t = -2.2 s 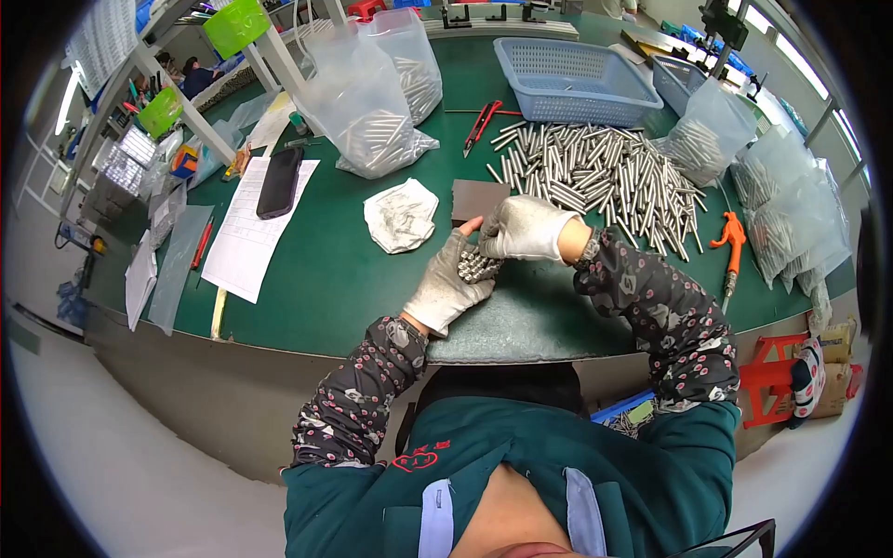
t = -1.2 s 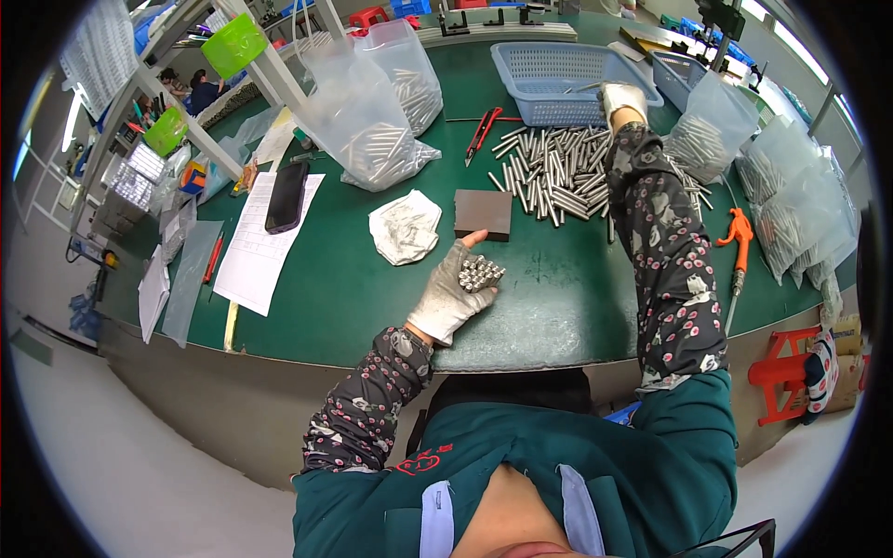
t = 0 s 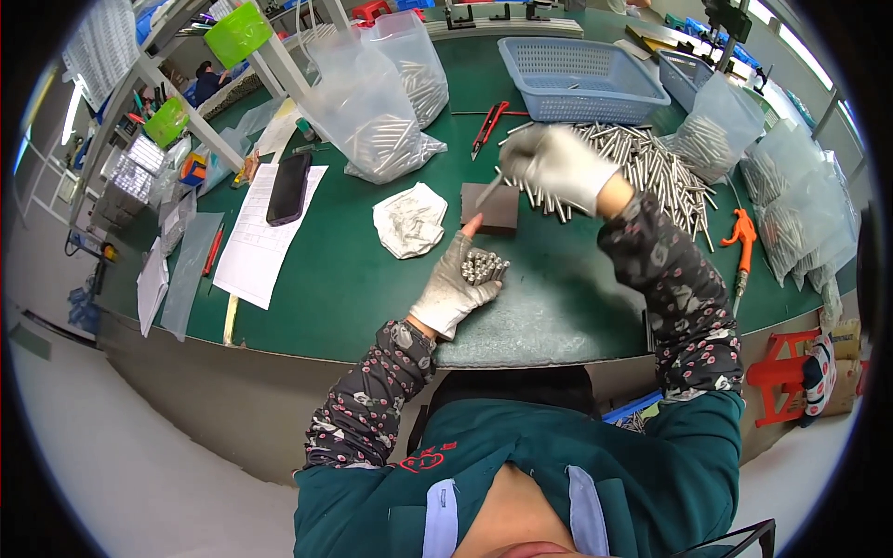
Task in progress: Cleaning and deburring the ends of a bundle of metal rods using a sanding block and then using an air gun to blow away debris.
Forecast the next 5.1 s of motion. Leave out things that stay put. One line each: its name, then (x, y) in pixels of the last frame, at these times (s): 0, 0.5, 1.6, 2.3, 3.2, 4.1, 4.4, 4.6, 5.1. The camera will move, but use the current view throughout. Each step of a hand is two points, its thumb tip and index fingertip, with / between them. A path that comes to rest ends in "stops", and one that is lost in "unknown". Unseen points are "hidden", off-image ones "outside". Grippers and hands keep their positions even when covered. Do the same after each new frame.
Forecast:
small bunch of metal rods: (647, 329) (647, 329) (657, 316) (649, 285) (522, 248) (512, 265) hidden hidden hidden
left hand: (493, 286)/(480, 217) (501, 294)/(499, 237) (490, 285)/(493, 234) (498, 287)/(498, 234) (507, 278)/(500, 250) (512, 287)/(498, 243) (506, 285)/(498, 235) (509, 294)/(494, 218) (509, 294)/(483, 208)
right hand: (508, 168)/(509, 166) (609, 87)/(610, 79) (646, 327)/(672, 326) (654, 299)/(661, 300) (510, 259)/(510, 243) (499, 283)/(506, 257) (516, 274)/(508, 240) (512, 272)/(509, 231) (502, 285)/(502, 253)

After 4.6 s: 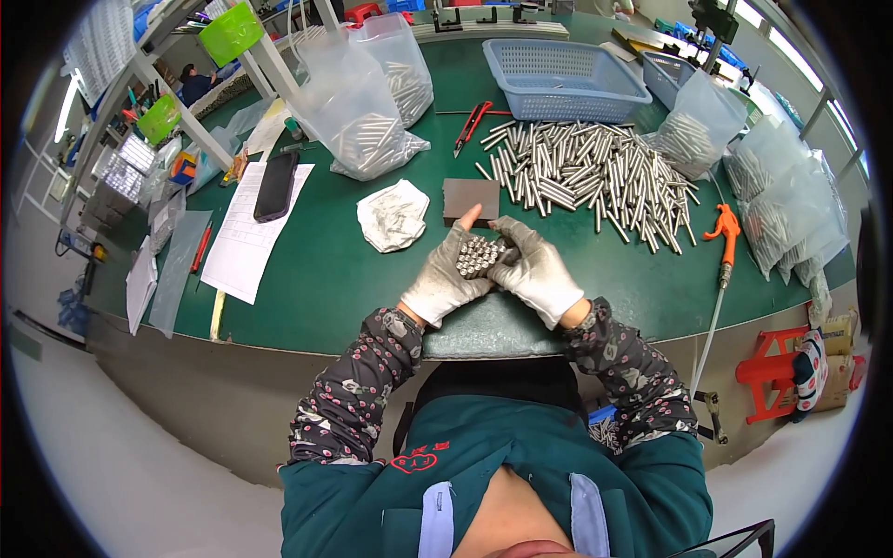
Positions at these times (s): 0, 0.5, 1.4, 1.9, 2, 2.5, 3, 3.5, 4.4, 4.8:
left hand: (492, 288)/(477, 213) (492, 288)/(466, 203) stops
right hand: (495, 265)/(492, 225) (485, 279)/(485, 248) (484, 289)/(480, 260) (487, 278)/(484, 256) (487, 276)/(483, 252) (487, 269)/(483, 247) (487, 269)/(480, 249) (487, 272)/(483, 249) (490, 264)/(482, 246) (496, 258)/(494, 237)

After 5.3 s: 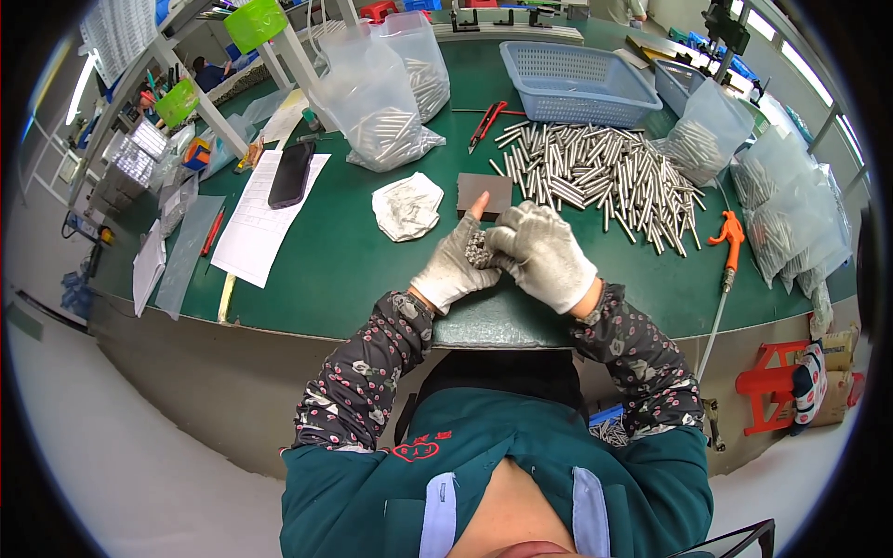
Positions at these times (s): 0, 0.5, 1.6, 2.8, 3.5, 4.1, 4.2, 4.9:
single metal rod: (487, 243) (607, 78) hidden hidden hidden hidden hidden hidden
single metal rod: hidden hidden hidden (480, 232) (578, 68) hidden hidden hidden
right hand: (498, 260)/(493, 242) (619, 77)/(622, 76) (495, 264)/(493, 248) (494, 233)/(492, 223) (584, 66)/(585, 62) (530, 181)/(522, 166) (508, 254)/(496, 232) (489, 257)/(489, 236)

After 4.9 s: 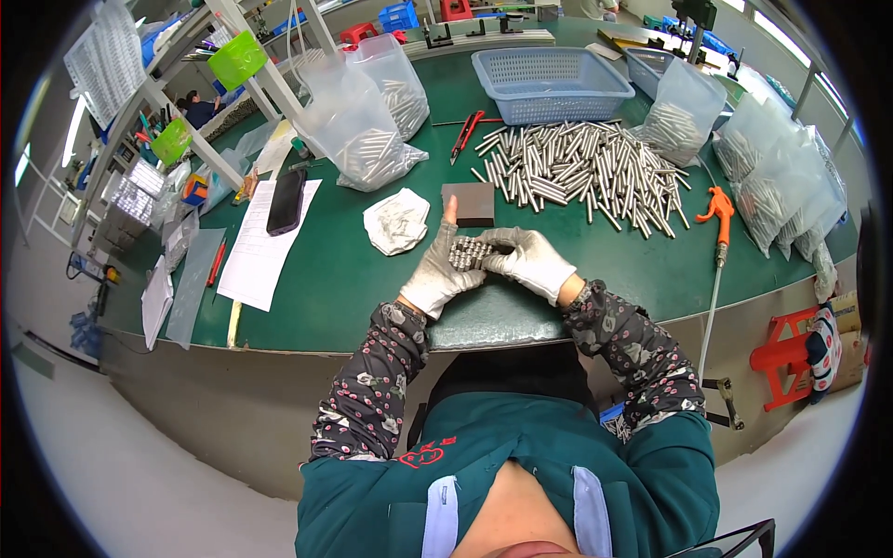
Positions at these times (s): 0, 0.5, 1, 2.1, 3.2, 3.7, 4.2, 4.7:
bundle of metal rods: (467, 252) (457, 259) (457, 261) (469, 265) (473, 269) (475, 270) (458, 268) (473, 274)
single metal rod: hidden hidden hidden (471, 252) (547, 84) (540, 90) stops
left hand: (484, 282)/(450, 200) (475, 293)/(459, 209) (471, 295)/(461, 210) (483, 289)/(470, 205) (485, 296)/(465, 212) (487, 295)/(472, 213) (486, 288)/(466, 247) (502, 295)/(479, 244)
right hand: (479, 262)/(477, 242) (470, 271)/(469, 250) (472, 274)/(473, 252) (483, 253)/(479, 241) (557, 78)/(557, 76) (481, 204)/(489, 198) (451, 249)/(462, 246) (464, 259)/(474, 244)

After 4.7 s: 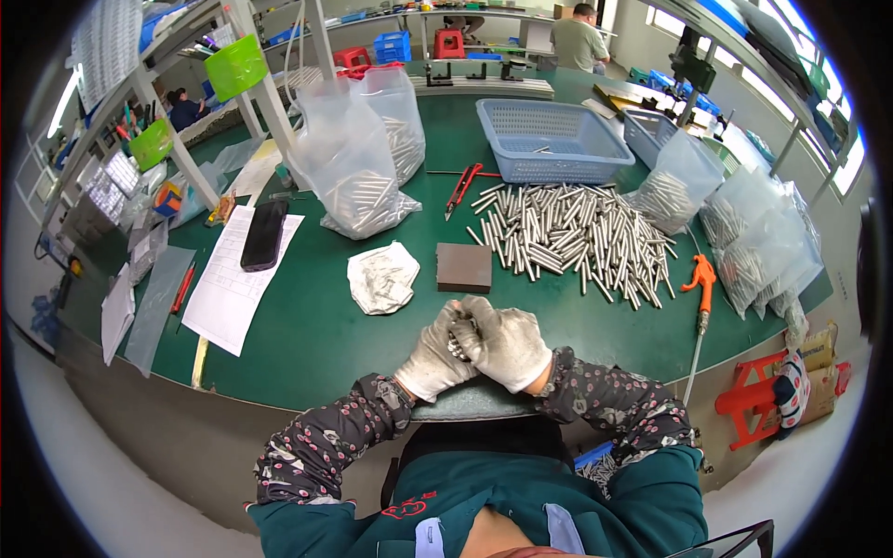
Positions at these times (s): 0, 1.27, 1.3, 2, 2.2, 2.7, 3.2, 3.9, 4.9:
bundle of metal rods: (462, 339) (475, 351) (474, 350) (462, 331) (463, 332) stops
thin red-handled file: (463, 173) (485, 137) (495, 150) (485, 328) (486, 327) (523, 305) (493, 321) (506, 296) (489, 315)
left hand: (488, 359)/(467, 306) (489, 368)/(487, 340) (485, 366)/(482, 339) (483, 355)/(473, 317) (487, 357)/(479, 317) (481, 356)/(478, 324) stops
right hand: (456, 326)/(466, 310) (489, 121)/(487, 124) (498, 130)/(493, 135) (476, 326)/(477, 323) (479, 331)/(476, 327) (505, 309)/(517, 303) (484, 334)/(495, 319) (492, 307)/(506, 295) (482, 317)/(493, 305)

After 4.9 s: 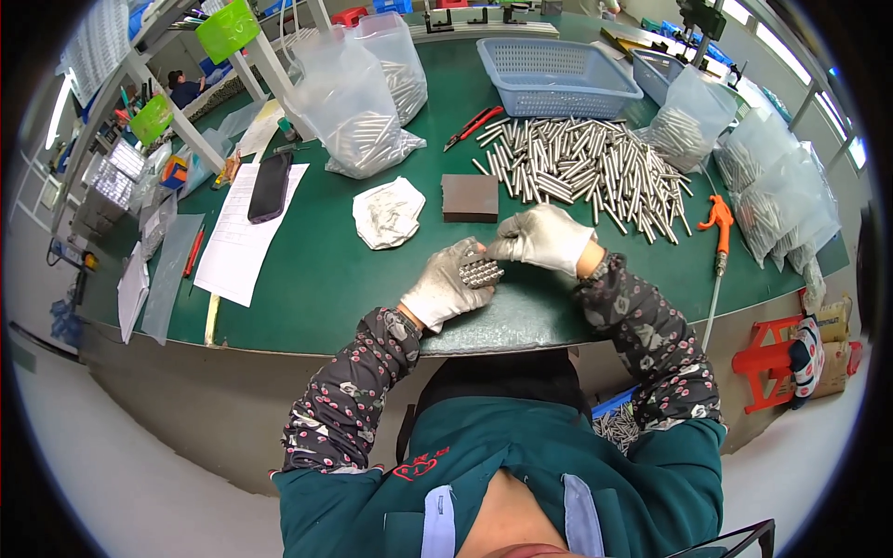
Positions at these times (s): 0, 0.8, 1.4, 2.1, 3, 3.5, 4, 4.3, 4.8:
thin red-handled file: (502, 248) (521, 236) (508, 254) (548, 243) (522, 250) (535, 225) (539, 221) (547, 263) (566, 264)
right hand: (494, 250)/(506, 239) (507, 245)/(527, 232) (508, 251)/(529, 241) (535, 246)/(550, 241) (514, 257)/(533, 243) (520, 233)/(540, 224) (526, 224)/(545, 216) (533, 262)/(541, 247) (491, 267)/(495, 237)

